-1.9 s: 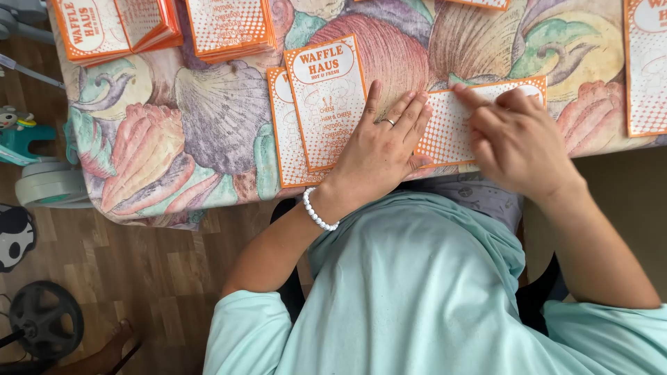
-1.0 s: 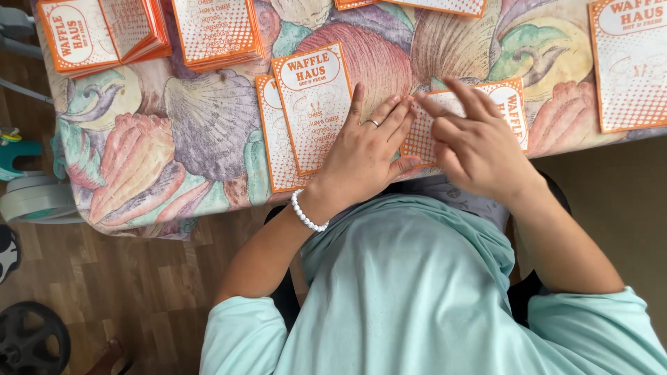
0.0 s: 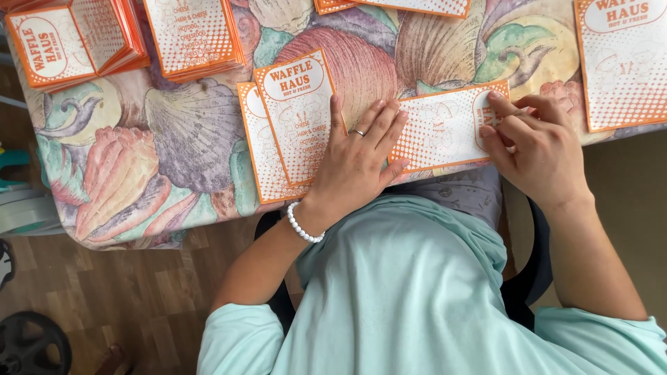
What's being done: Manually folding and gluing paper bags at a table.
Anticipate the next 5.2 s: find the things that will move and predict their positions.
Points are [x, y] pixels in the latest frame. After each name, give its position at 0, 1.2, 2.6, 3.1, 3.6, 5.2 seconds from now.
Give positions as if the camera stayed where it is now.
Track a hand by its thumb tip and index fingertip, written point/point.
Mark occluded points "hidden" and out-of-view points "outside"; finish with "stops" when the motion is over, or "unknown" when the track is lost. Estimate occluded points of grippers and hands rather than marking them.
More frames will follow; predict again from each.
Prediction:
orange and white Waffle Haus paper bag: [446, 127] [446, 127] [472, 159] [503, 166] [638, 59] [601, 57]
orange and white Waffle Haus paper bag: [299, 118] [299, 118] [299, 118] [299, 118] [321, 127] [441, 89]
left hand: [411, 162]/[407, 112] [409, 164]/[407, 111] [437, 195]/[432, 154] [421, 183]/[418, 169] [368, 173]/[372, 170] [401, 200]/[387, 143]
right hand: [485, 127]/[508, 144] [477, 120]/[486, 127] [485, 175]/[474, 174] [509, 179]/[529, 154] [647, 43]/outside [475, 139]/[472, 126]

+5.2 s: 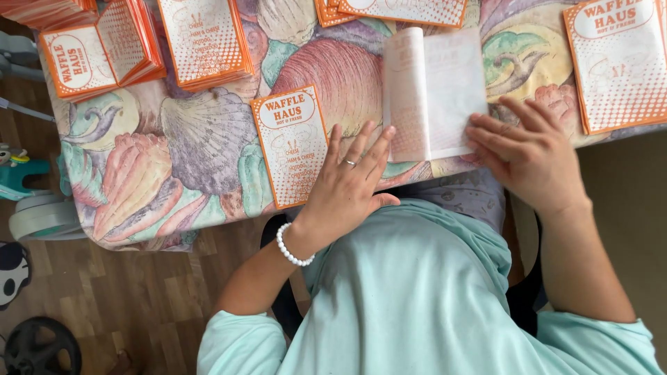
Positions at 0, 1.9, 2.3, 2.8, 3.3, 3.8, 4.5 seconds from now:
orange and white Waffle Haus paper bag: [436, 94] [454, 91] stops
white glue bottle with red tip: hidden hidden [475, 145] [463, 145] [459, 147] [466, 148] [525, 136]
left hand: [401, 201]/[387, 147] [396, 206]/[390, 158] [391, 204]/[397, 166] [391, 204]/[393, 170] stops

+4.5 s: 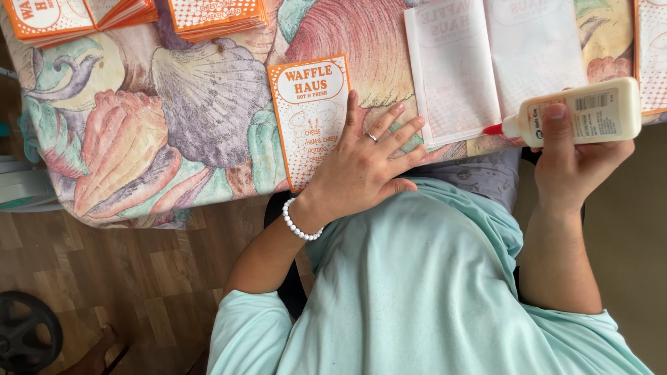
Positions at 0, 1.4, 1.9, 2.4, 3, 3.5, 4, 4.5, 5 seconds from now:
white glue bottle with red tip: [575, 115] [660, 108] [509, 92] [481, 89] [477, 59] [475, 28] [474, 40] [461, 1] outside
left hand: [421, 189]/[425, 150] [420, 192]/[426, 144] [414, 190]/[418, 144] [411, 190]/[419, 144] [408, 191]/[418, 142] [408, 193]/[413, 139] [409, 192]/[408, 140] stops
right hand: [557, 103]/[558, 114] outside [481, 95]/[495, 92] [452, 94]/[466, 93] [449, 61]/[463, 63] [449, 27]/[465, 38] [450, 39]/[471, 47] outside/[454, 5] outside

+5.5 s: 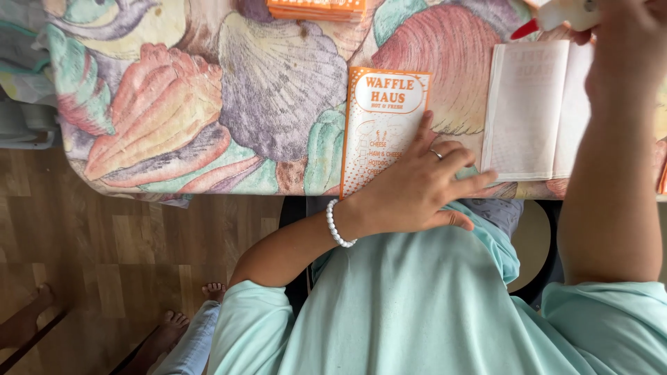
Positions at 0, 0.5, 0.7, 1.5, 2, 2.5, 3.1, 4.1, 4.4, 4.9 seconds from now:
orange and white Waffle Haus paper bag: [555, 109] [555, 109] [555, 109] [526, 166] [535, 165] [604, 206] [604, 196] [620, 198] [618, 206] [641, 216]
orange and white Waffle Haus paper bag: [384, 133] [402, 153] [429, 148] stops
white glue bottle with red tip: [573, 10] outside outside outside stops
left hand: [472, 228]/[490, 171] [388, 95]/[419, 99] [475, 103]/[487, 95] [547, 81]/[568, 82] [537, 146]/[597, 76] [623, 168]/[656, 195] [655, 217]/[658, 203] outside outside outside
right hand: [604, 6]/[612, 16] outside outside outside outside outside outside outside outside outside

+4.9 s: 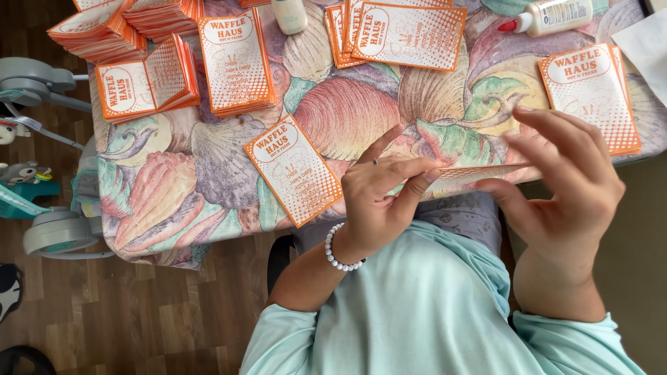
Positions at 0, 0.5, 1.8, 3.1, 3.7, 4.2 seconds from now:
orange and white Waffle Haus paper bag: [467, 178] [421, 173] [422, 156] [469, 158] [473, 160] [463, 157]
left hand: [435, 171]/[443, 162] [386, 160]/[389, 158] [376, 147]/[375, 138] [388, 146]/[389, 146] [391, 150]/[391, 148] [401, 152]/[400, 145]
right hand: [476, 178]/[505, 138] [563, 119]/[550, 137] [462, 155]/[493, 90] [542, 141]/[599, 98] [564, 131]/[616, 95] [478, 163]/[514, 105]

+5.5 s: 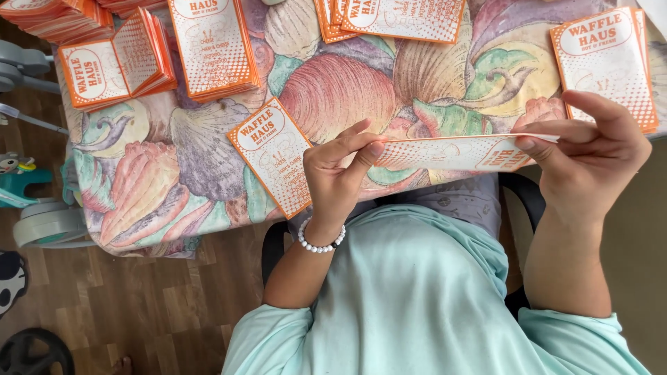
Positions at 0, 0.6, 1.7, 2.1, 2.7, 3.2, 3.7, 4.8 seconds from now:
orange and white Waffle Haus paper bag: [459, 152] [467, 155] [466, 158] [466, 167] [486, 164] [476, 176] [489, 180] [472, 144]
left hand: [379, 144]/[379, 137] [381, 149]/[381, 145] [379, 159]/[379, 154] [370, 172]/[373, 167] [476, 172]/[472, 143] [469, 164]/[463, 159] [473, 178]/[475, 162] [384, 114]/[393, 124]
right hand: [517, 135]/[567, 93] [533, 146]/[592, 103] [560, 129]/[562, 134] [531, 157]/[602, 110] [508, 153]/[582, 100] [522, 142]/[623, 69] [553, 159]/outside [541, 89]/[625, 46]

